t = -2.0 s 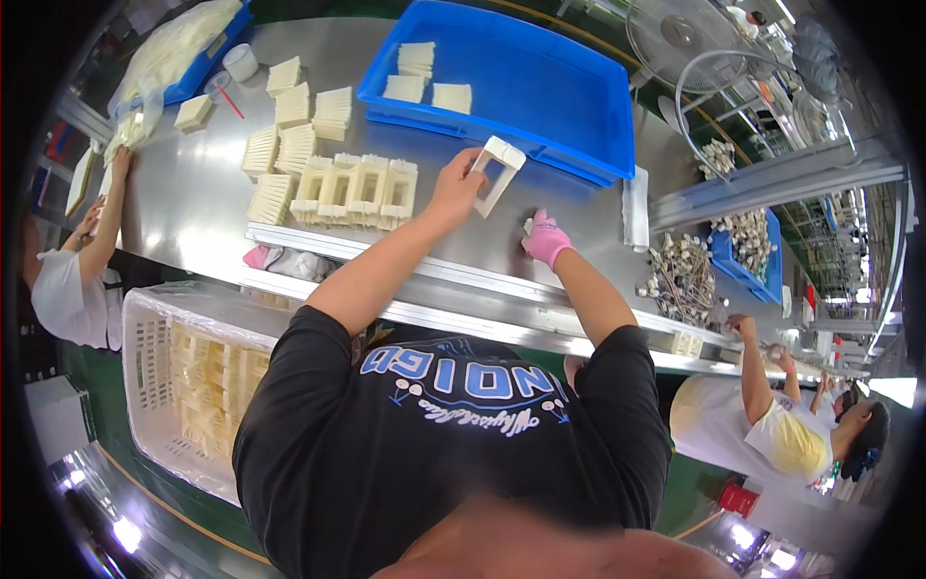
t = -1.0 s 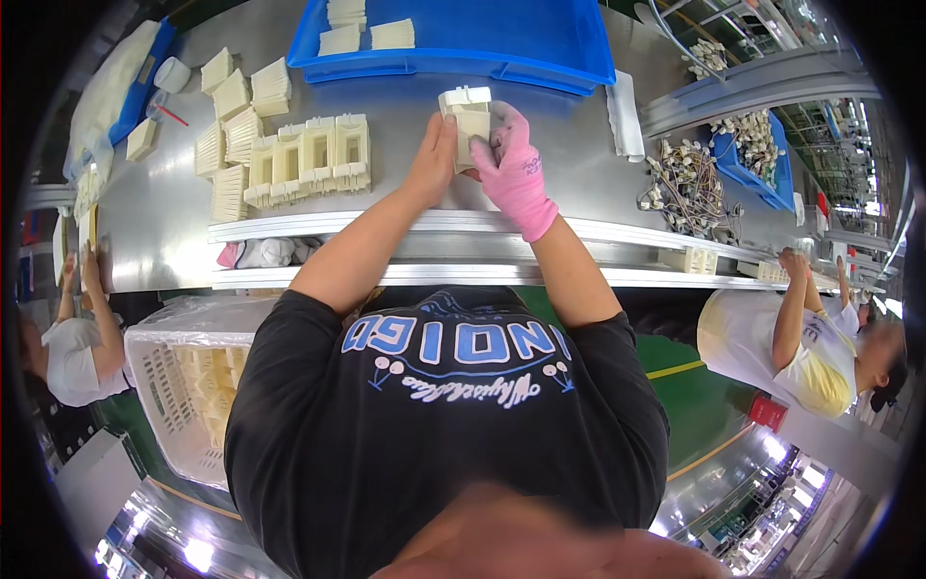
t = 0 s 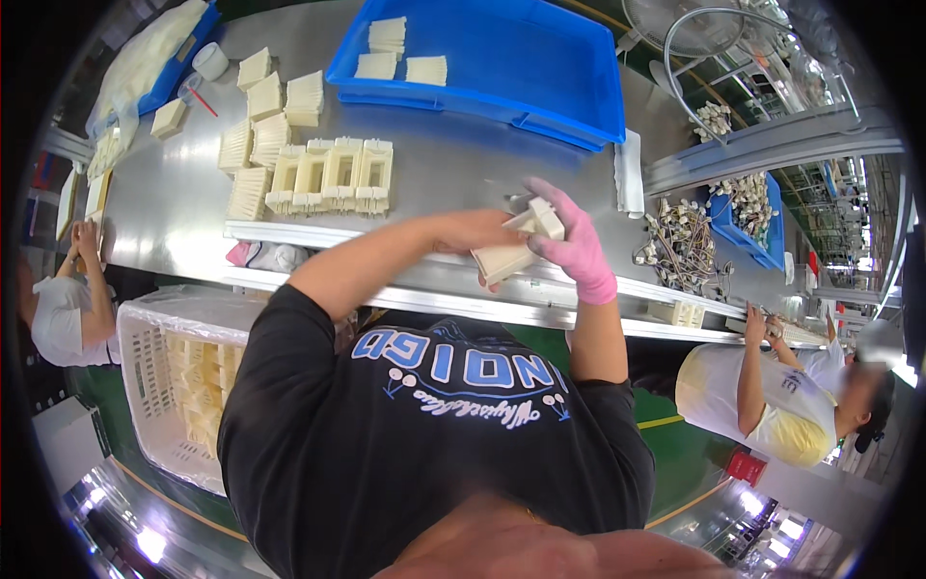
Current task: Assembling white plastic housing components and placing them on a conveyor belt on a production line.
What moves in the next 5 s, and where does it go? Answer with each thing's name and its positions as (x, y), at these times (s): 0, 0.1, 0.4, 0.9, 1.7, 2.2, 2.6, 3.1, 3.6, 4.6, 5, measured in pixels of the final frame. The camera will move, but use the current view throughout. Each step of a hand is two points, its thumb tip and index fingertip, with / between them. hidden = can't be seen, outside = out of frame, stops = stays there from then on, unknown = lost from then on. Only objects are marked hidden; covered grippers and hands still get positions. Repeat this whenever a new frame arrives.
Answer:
white plastic housing frame: (376, 171) (376, 171) (376, 171) (458, 169) (495, 171) (502, 194) hidden hidden hidden hidden hidden
white plastic housing frame: hidden hidden hidden hidden (385, 175) (385, 175) (385, 175) (418, 133) (476, 175) (512, 193) (536, 269)
white plastic cover plate: hidden hidden (525, 210) (517, 204) (494, 179) (498, 197) hidden hidden hidden hidden hidden
white plastic cover plate: hidden hidden hidden hidden hidden hidden (527, 213) (523, 207) (522, 198) (503, 199) (530, 277)
left hand: (526, 230)/(529, 231) (515, 235)/(519, 237) (380, 169)/(401, 173) (451, 153)/(451, 150) (479, 164)/(491, 158) (511, 200)/(510, 196) (422, 156)/(422, 130) (404, 121)/(413, 109) (470, 157)/(469, 160) (503, 188)/(506, 182) (494, 222)/(508, 213)
right hand: (540, 235)/(535, 184) (540, 249)/(534, 206) (597, 250)/(612, 241) (521, 207)/(533, 193) (496, 188)/(512, 160) (532, 193)/(543, 152) (589, 277)/(601, 268) (527, 215)/(538, 202) (528, 190)/(528, 199) (535, 189)/(539, 159) (555, 258)/(551, 223)

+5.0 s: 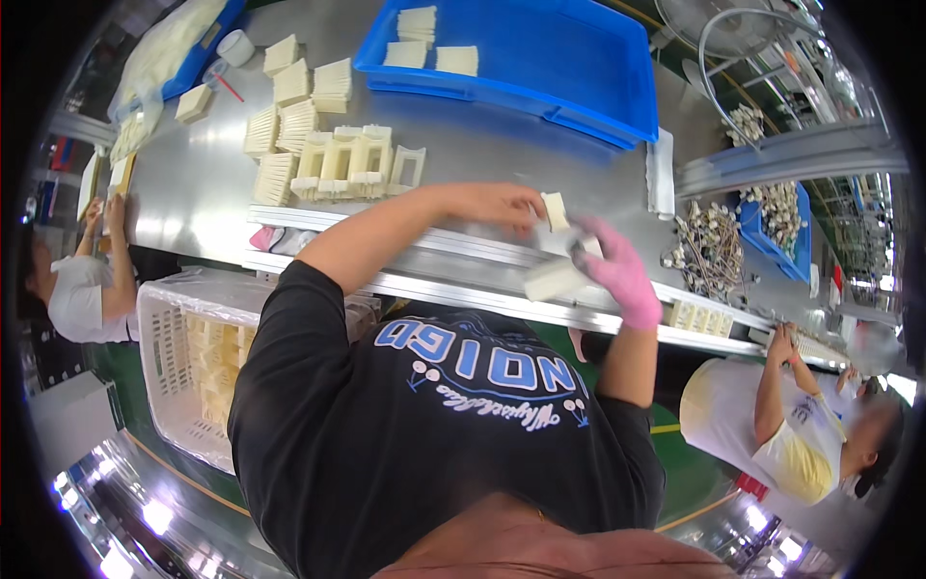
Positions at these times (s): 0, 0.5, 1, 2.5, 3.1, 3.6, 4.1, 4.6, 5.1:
white plastic housing frame: (407, 171) (438, 188) (500, 156) (568, 283) hidden hidden hidden hidden hidden
white plastic cover plate: (554, 211) (554, 211) (547, 190) (564, 290) hidden hidden hidden hidden hidden
stack of white cover plates: (333, 85) (333, 85) (333, 85) (333, 85) (333, 85) (350, 80) (323, 32) (540, 175) (545, 208)
left hand: (522, 218)/(536, 210) (438, 174)/(447, 170) (500, 142)/(494, 138) (522, 195)/(522, 197) (318, 89)/(335, 56) (347, 107)/(336, 68) (335, 46)/(285, 34) (540, 187)/(539, 190) (389, 144)/(417, 136)
right hand: (582, 259)/(580, 222) (574, 225)/(585, 215) (551, 196)/(557, 193) (591, 261)/(595, 232) (620, 267)/(625, 249) (602, 268)/(604, 253) (590, 253)/(594, 248) (528, 174)/(554, 159) (555, 197)/(564, 181)

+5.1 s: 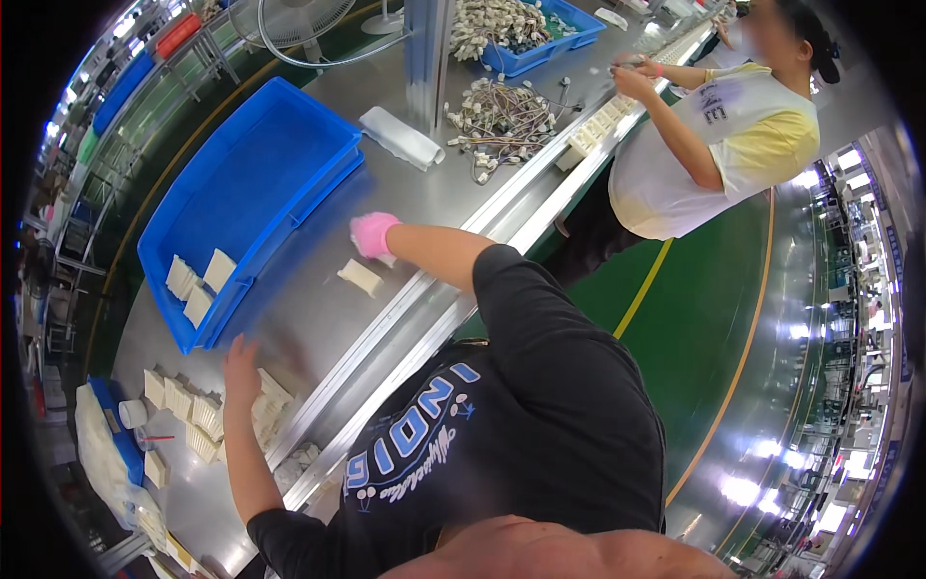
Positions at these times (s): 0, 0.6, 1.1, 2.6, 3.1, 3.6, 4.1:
white plastic housing frame: (259, 376) (262, 363) (320, 294) hidden hidden hidden hidden
white plastic housing frame: hidden hidden (260, 394) (260, 394) (240, 343) (318, 296) (313, 301)
small stack of white cover plates: (382, 256) (359, 242) hidden (341, 279) stops
white plastic cover plate: hidden hidden hidden hidden (376, 243) (335, 290) (325, 303)
left hand: (253, 365)/(258, 340) (248, 359)/(247, 351) (309, 287)/(311, 280) (250, 364)/(237, 348) (234, 319)/(232, 312) (311, 286)/(318, 279) (313, 290)/(320, 278)
right hand: (365, 254)/(358, 235) (374, 254)/(367, 228) (347, 281)/(359, 281) (454, 227)/(461, 205) (381, 243)/(383, 220) (338, 289)/(339, 276) (333, 309)/(312, 285)

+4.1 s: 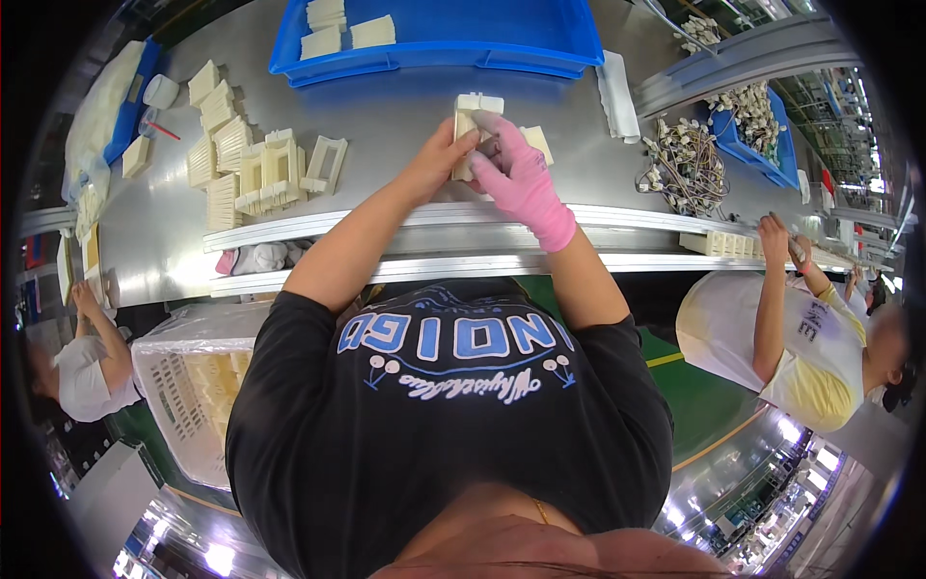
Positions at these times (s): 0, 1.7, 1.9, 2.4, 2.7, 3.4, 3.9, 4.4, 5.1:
white plastic housing frame: (324, 165) (439, 113) (461, 121) (464, 117) (459, 122) (515, 217) hidden hidden hidden
white plastic housing frame: (279, 165) (279, 165) (279, 165) (279, 165) (279, 165) (279, 165) (287, 176) (438, 112) (480, 124)
white plastic cover plate: hidden (476, 153) (477, 136) (469, 129) (460, 132) (511, 229) hidden hidden hidden
white plastic cover plate: hidden hidden hidden hidden hidden hidden hidden (516, 134) (481, 134)
left hand: (471, 126)/(478, 122) (430, 107)/(430, 110) (452, 117)/(457, 121) (445, 118)/(461, 112) (449, 117)/(461, 106) (447, 180)/(464, 173) (283, 170)/(298, 169) (431, 110)/(433, 106) (465, 119)/(477, 113)
right hand: (480, 157)/(481, 121) (485, 148)/(487, 153) (478, 135)/(481, 138) (471, 139)/(490, 107) (466, 143)/(474, 106) (538, 208)/(534, 162) (543, 156)/(558, 139) (518, 139)/(529, 125) (483, 149)/(500, 113)

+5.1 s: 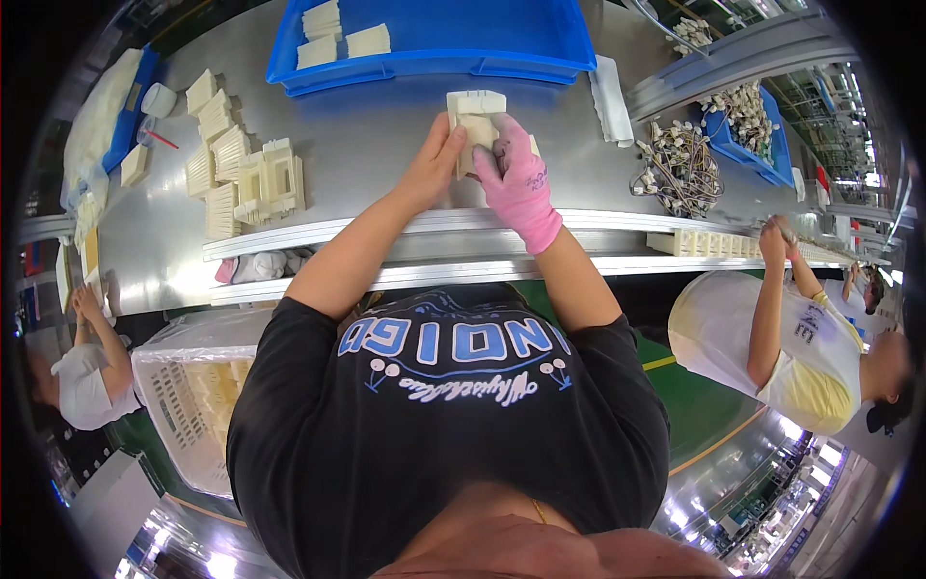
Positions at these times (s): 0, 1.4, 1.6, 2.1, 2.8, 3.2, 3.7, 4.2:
white plastic housing frame: (282, 174) (278, 179) (285, 155) (406, 121) (452, 130) (458, 128) (462, 151) hidden
white plastic cover plate: hidden hidden (522, 147) (517, 128) (459, 141) (462, 139) (465, 158) hidden
left hand: (461, 126)/(473, 119) (279, 154)/(277, 138) (279, 138)/(283, 122) (407, 102)/(412, 97) (438, 122)/(454, 118) (444, 125)/(456, 113) (478, 151)/(478, 139) (368, 152)/(362, 150)
right hand: (479, 155)/(496, 119) (580, 185)/(595, 171) (525, 162)/(536, 145) (518, 143)/(525, 131) (462, 158)/(482, 116) (466, 155)/(481, 114) (508, 148)/(515, 105) (605, 219)/(619, 209)

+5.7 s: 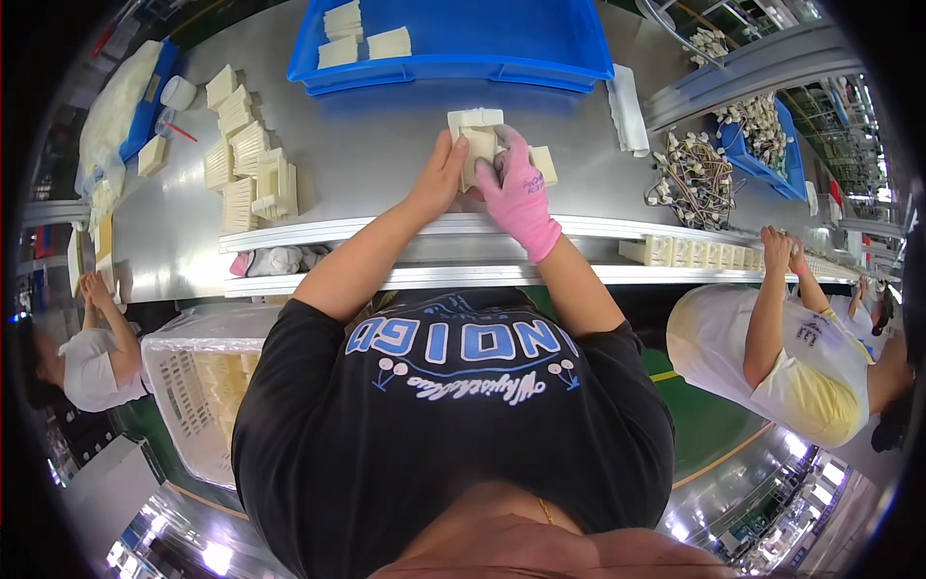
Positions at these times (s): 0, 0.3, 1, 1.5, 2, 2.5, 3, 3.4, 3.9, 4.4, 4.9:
white plastic housing frame: (476, 145) (477, 140) (490, 214) hidden hidden hidden hidden hidden hidden hidden hidden
white plastic housing frame: (271, 184) (271, 184) (271, 184) (283, 192) (339, 168) (374, 164) (479, 136) (478, 140) (480, 162) hidden hidden
white plastic housing frame: hidden hidden hidden hidden hidden (333, 167) (333, 167) (333, 167) (333, 167) (341, 171) (374, 123)
white plastic cover plate: (479, 153) (480, 149) (483, 227) hidden hidden hidden hidden hidden hidden hidden hidden
white plastic cover plate: hidden hidden hidden hidden hidden (540, 146) (492, 150) (479, 149) (479, 171) hidden hidden
left hand: (465, 138)/(475, 134) (462, 133)/(475, 124) (500, 190)/(505, 177) (301, 161)/(273, 150) (346, 147)/(331, 121) (364, 161)/(378, 155) (470, 133)/(472, 131) (461, 134)/(474, 125) (484, 153)/(489, 150) (344, 143)/(338, 117) (359, 109)/(369, 89)
right hand: (483, 165)/(499, 133) (483, 163)/(497, 127) (520, 191)/(505, 155) (610, 203)/(620, 192) (532, 166)/(544, 151) (534, 158)/(546, 140) (492, 149)/(498, 140) (482, 156)/(494, 125) (517, 158)/(517, 118) (592, 213)/(601, 199) (532, 171)/(542, 156)

